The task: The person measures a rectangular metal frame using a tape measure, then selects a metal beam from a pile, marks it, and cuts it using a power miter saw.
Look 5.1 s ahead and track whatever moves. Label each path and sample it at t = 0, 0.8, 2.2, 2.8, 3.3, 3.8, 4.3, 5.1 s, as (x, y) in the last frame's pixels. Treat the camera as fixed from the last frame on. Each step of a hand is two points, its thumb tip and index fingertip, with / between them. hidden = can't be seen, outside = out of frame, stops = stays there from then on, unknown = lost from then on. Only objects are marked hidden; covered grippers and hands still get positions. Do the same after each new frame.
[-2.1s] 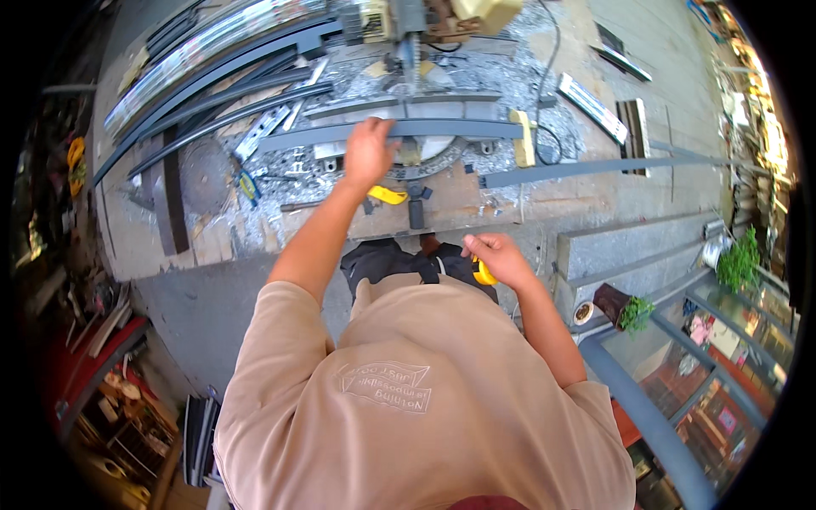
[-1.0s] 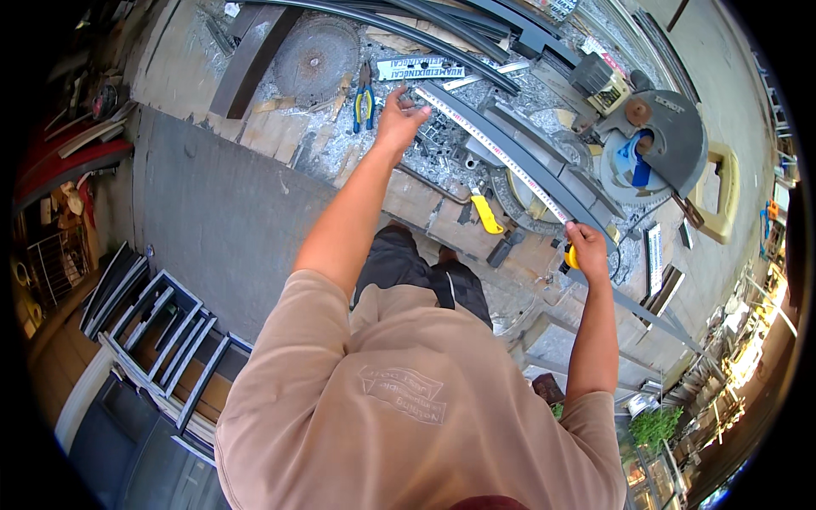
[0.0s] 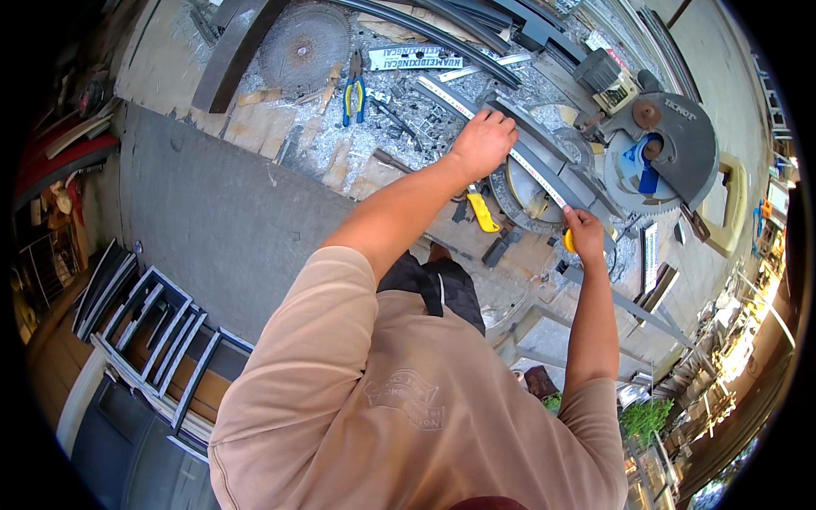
long gray metal beam: (525, 154) (480, 136) (486, 132) stops
yellow tape measure: (571, 240) (572, 234) (585, 221) (578, 223) stops
yellow utility knife: (482, 212) (482, 212) (471, 207) (518, 222) (541, 238) stops
left hand: (503, 145)/(509, 138) (433, 106)/(449, 85) (462, 199)/(441, 188) (517, 214)/(513, 196) (557, 211)/(554, 214) (562, 206)/(560, 208) stops

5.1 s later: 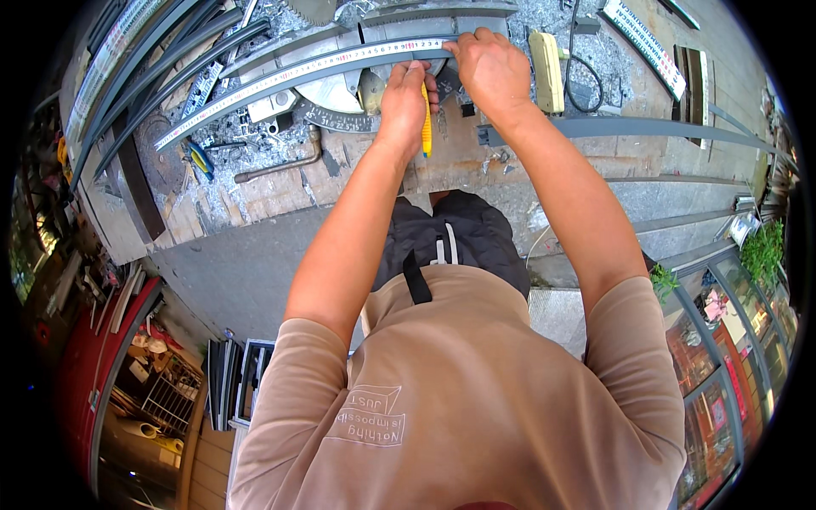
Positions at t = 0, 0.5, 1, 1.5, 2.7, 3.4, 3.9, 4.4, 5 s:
yellow tape measure: (479, 68) (479, 66) (479, 66) (479, 66) (482, 66) (485, 68) (490, 63) (492, 83) (373, 191)
yellow utility knife: (425, 117) (425, 117) (425, 118) (424, 121) (356, 140) (320, 178) (300, 183) stops
left hand: (418, 65)/(432, 68) (418, 62)/(430, 67) (418, 63)/(429, 68) (419, 67)/(431, 69) (419, 96)/(393, 58) (298, 155)/(302, 155) (281, 165)/(276, 161) (258, 165)/(260, 157) (229, 190)/(243, 181)
right hand: (450, 50)/(467, 51) (450, 50)/(467, 51) (449, 48)/(469, 52) (450, 47)/(469, 51) (450, 47)/(469, 49) (455, 46)/(478, 50) (461, 42)/(489, 48) (458, 60)/(480, 62) (337, 151)/(362, 152)

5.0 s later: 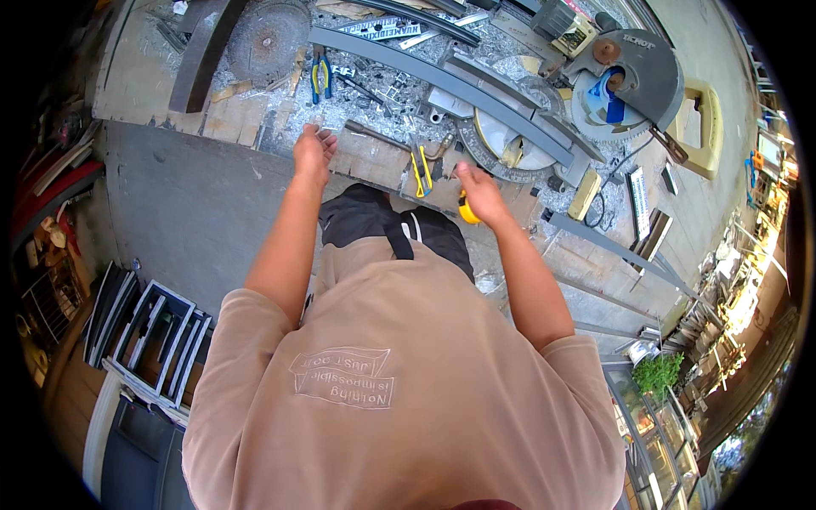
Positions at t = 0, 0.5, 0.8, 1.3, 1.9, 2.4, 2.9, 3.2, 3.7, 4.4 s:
long gray metal beam: (456, 87) (456, 87) (454, 83) (451, 85) (476, 98) (490, 121) (504, 133) (507, 135) (511, 139) (521, 144)
yellow tape measure: (469, 210) (448, 187) (460, 185) stops
left hand: (311, 124)/(322, 125) (349, 50)/(364, 58) (352, 36)/(372, 36) (334, 46)/(363, 43) (372, 53)/(404, 57) (408, 59)/(420, 41) (456, 54)/(435, 41) (465, 52)/(432, 37) (472, 56)/(431, 37) (496, 60)/(445, 36)
right hand: (458, 167)/(458, 176) (442, 173)/(454, 171) (460, 161)/(471, 135) (490, 133)/(497, 90) (510, 176)/(535, 133) (504, 200)/(528, 155) (507, 216)/(514, 181) (509, 218)/(512, 181) (510, 219)/(512, 182) (519, 221)/(504, 201)

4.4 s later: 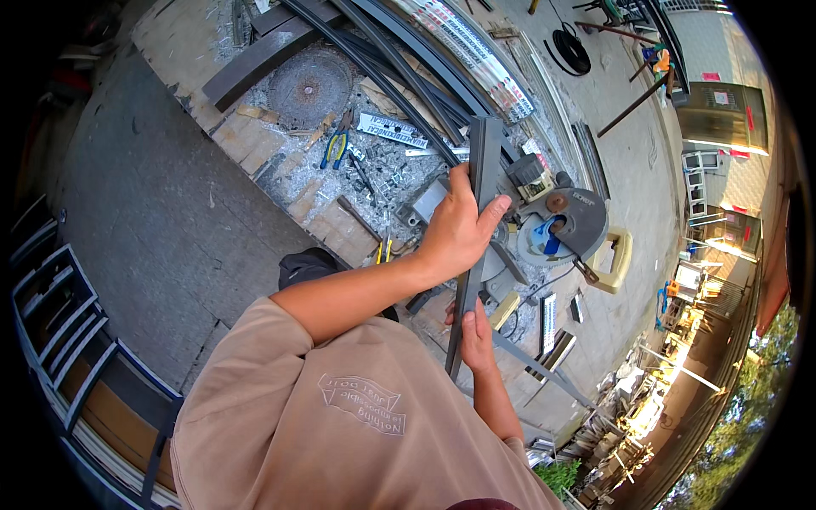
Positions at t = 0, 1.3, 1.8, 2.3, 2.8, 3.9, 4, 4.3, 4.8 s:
long gray metal beam: (472, 259) (467, 260) (466, 260) (440, 226) (422, 240) (425, 186) stops
left hand: (503, 200)/(473, 171) (493, 196)/(466, 169) (491, 194)/(463, 164) (435, 186)/(416, 161) (384, 229)/(408, 206) (394, 165)/(411, 155) (393, 166)/(409, 155) (411, 183)/(425, 163) (417, 193)/(416, 167)
right hand: (469, 312)/(456, 297) (464, 311)/(458, 290) (464, 311)/(456, 289) (458, 291)/(470, 270) (396, 241)/(407, 218) (478, 247)/(464, 251) stops

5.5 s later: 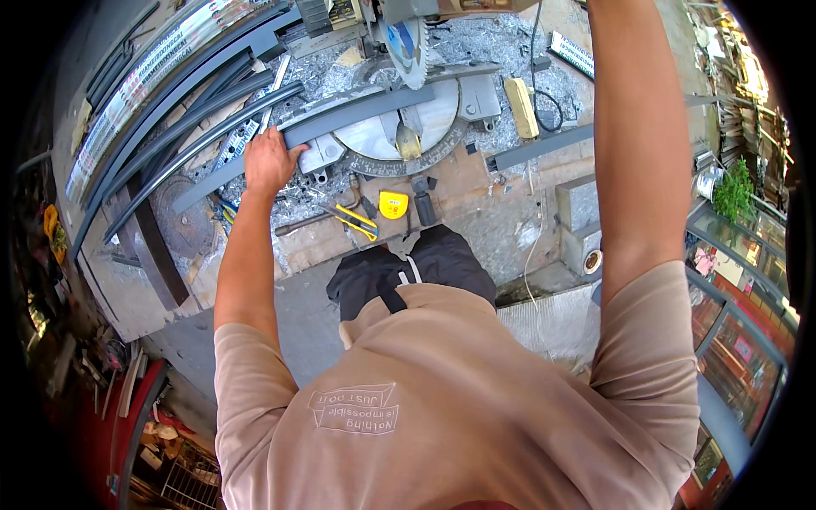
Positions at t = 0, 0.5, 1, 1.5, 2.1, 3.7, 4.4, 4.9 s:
long gray metal beam: (303, 131) (285, 141) (287, 141) (286, 140) (286, 141) hidden (288, 141) (287, 140)
miter saw head with cream handle: (418, 18) (402, 97) (407, 103) (407, 103) (407, 102) (414, 99) stops
right hand: outside (500, 101)/(515, 75) (498, 122)/(513, 95) (497, 122)/(512, 95) (498, 121)/(512, 96) (497, 121)/(511, 96) (496, 124)/(508, 100) (491, 133)/(506, 108)

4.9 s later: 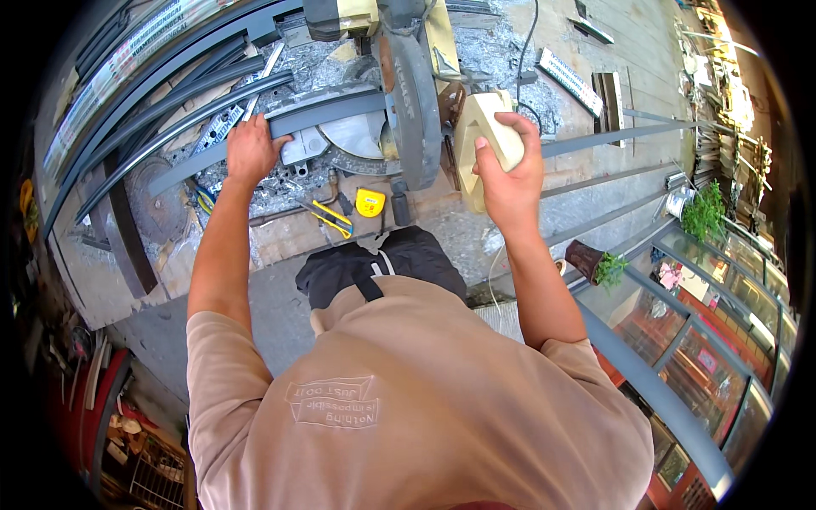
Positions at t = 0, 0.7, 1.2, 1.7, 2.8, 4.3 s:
long gray metal beam: (272, 126) (272, 124) (272, 123) (268, 123) (307, 314) (265, 313)
miter saw head with cream handle: (418, 107) (395, 109) (398, 111) (418, 23) (424, 32) (424, 32)
short gray metal offcut: hidden hidden hidden (434, 113) (386, 108) (408, 303)
left hand: (289, 137)/(262, 122) (278, 137)/(255, 127) (278, 137)/(255, 131) (285, 136)/(257, 127) (318, 315)/(300, 321) (276, 318)/(255, 321)
right hand: (482, 143)/(498, 121) (462, 160)/(481, 139) (459, 163)/(479, 143) outside (396, 125)/(409, 100) (412, 310)/(407, 312)

